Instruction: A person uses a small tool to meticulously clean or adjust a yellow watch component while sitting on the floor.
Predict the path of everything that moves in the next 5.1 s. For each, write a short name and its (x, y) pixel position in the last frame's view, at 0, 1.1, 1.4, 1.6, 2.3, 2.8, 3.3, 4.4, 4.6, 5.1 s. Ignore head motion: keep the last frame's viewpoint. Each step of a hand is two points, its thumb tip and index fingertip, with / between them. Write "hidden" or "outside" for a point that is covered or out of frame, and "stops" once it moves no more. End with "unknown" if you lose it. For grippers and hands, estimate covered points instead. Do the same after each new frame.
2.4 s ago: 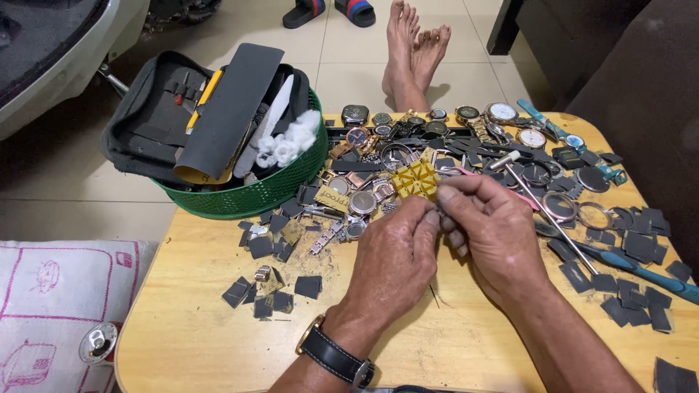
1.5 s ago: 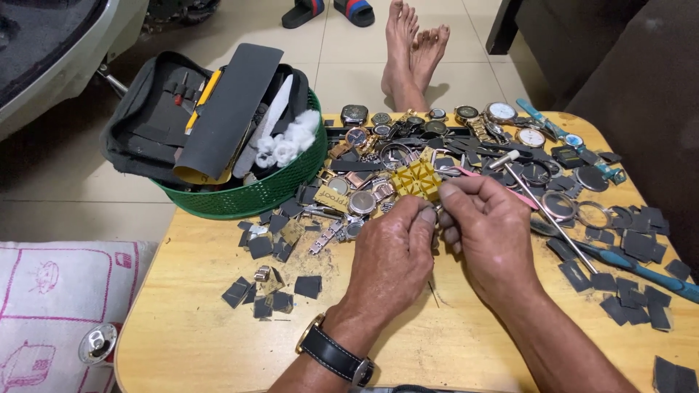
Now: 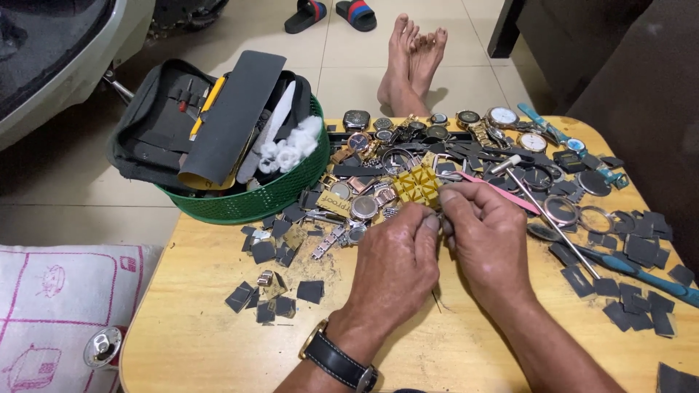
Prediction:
silver round watch case: (439, 216) (440, 217) (441, 212) (442, 210) (427, 209) (427, 207) (422, 202) (438, 221) (431, 216) (433, 215)
small dark sandpaper piece: (441, 204) (437, 202) (436, 195) (438, 187) (429, 193) (427, 191) (427, 199) (430, 202) (433, 201) (436, 199)
left hand: (435, 225)/(438, 231) (426, 220)/(441, 219) (426, 213)/(441, 215) (426, 216)/(444, 215) (411, 209)/(432, 216) (413, 207)/(434, 223) (404, 201)/(428, 219) (421, 216)/(432, 210) (413, 214)/(424, 208) (415, 217)/(425, 207)
right hand: (442, 202)/(437, 192) (436, 191)/(433, 187) (443, 188)/(438, 191) (444, 181)/(438, 188) (439, 190)/(427, 196) (437, 187)/(424, 190) (437, 193)/(429, 198) (436, 192)/(435, 189) (437, 196)/(437, 189) (445, 196)/(436, 187)

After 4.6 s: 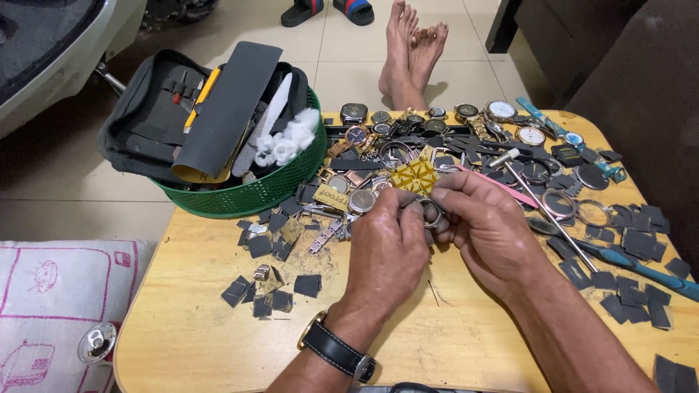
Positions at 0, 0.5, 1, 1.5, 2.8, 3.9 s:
small dark sandpaper piece: (431, 195) (434, 193) (436, 190) (444, 185) (441, 183) (421, 192)
right hand: (436, 190)/(435, 183) (443, 191)/(434, 181) (445, 184)/(440, 177) (453, 180)/(449, 172) (450, 181)/(447, 175) (431, 190)/(419, 181)

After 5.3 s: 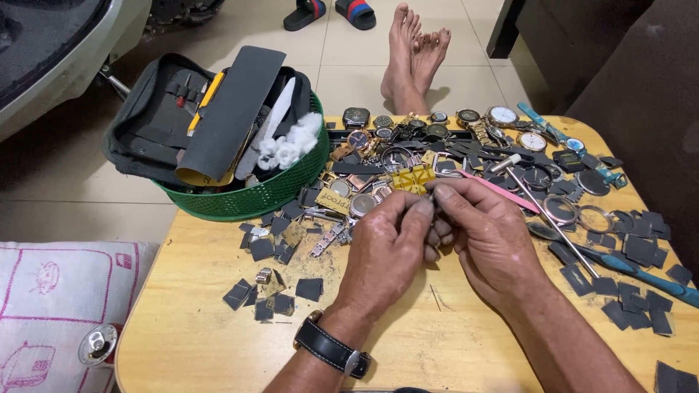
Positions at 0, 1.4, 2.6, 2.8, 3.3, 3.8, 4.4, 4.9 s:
small dark sandpaper piece: (431, 189) (437, 196) (460, 198) (440, 204) (449, 201) (436, 200) (440, 199) (443, 200)
right hand: (442, 188)/(434, 182) (434, 208)/(439, 191) (463, 206)/(477, 172) (446, 202)/(452, 181) (454, 198)/(459, 178) (438, 199)/(439, 188) (444, 196)/(440, 186) (446, 201)/(440, 187)

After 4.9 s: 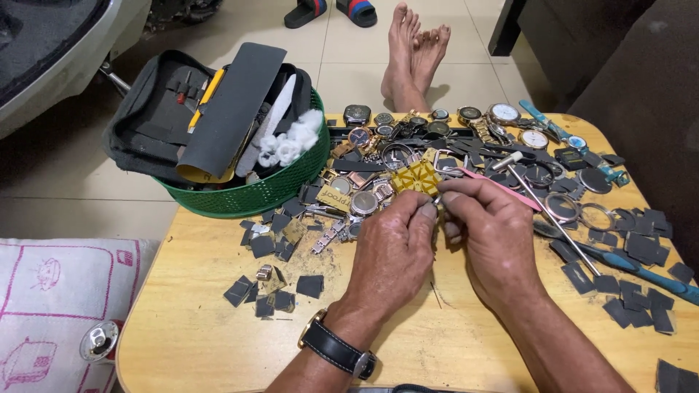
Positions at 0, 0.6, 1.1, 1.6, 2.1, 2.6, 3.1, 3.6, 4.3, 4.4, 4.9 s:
right hand: (445, 198)/(440, 184) (434, 196)/(433, 190) (449, 185)/(448, 184) (439, 198)/(445, 194) (446, 196)/(455, 194) (440, 199)/(440, 189) (449, 199)/(454, 187) (446, 195)/(448, 185) (447, 199)/(447, 187) (442, 207)/(439, 195) (446, 203)/(442, 190)

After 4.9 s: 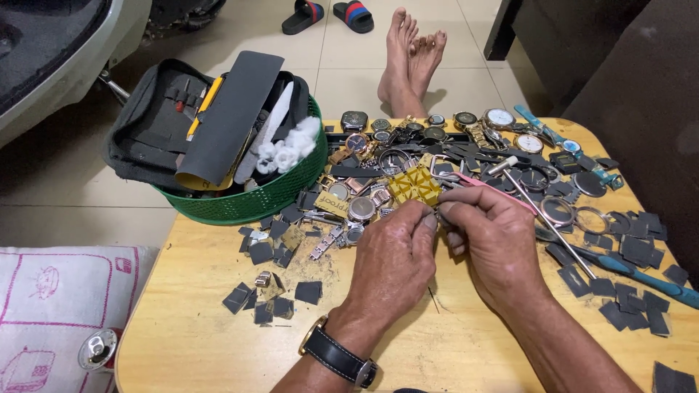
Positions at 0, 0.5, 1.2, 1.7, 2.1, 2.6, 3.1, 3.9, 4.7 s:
right hand: (445, 208)/(441, 195) (433, 200)/(436, 192) (443, 196)/(449, 197) (444, 195)/(447, 193) (440, 205)/(445, 198) (440, 204)/(443, 198) (448, 199)/(451, 192) (444, 204)/(443, 198) (441, 211)/(442, 201)

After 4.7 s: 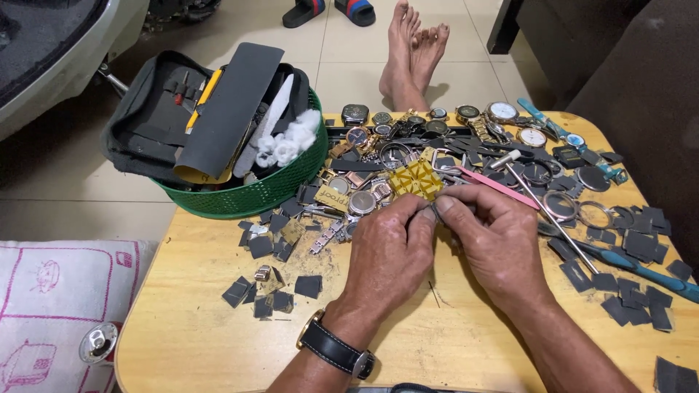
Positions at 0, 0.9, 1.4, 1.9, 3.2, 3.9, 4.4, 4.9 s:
right hand: (440, 205)/(440, 195) (440, 198)/(439, 191) (443, 196)/(441, 189) (453, 198)/(450, 189) (454, 191)/(454, 186) (457, 189)/(455, 184) (448, 194)/(447, 188) (447, 192)/(445, 187)

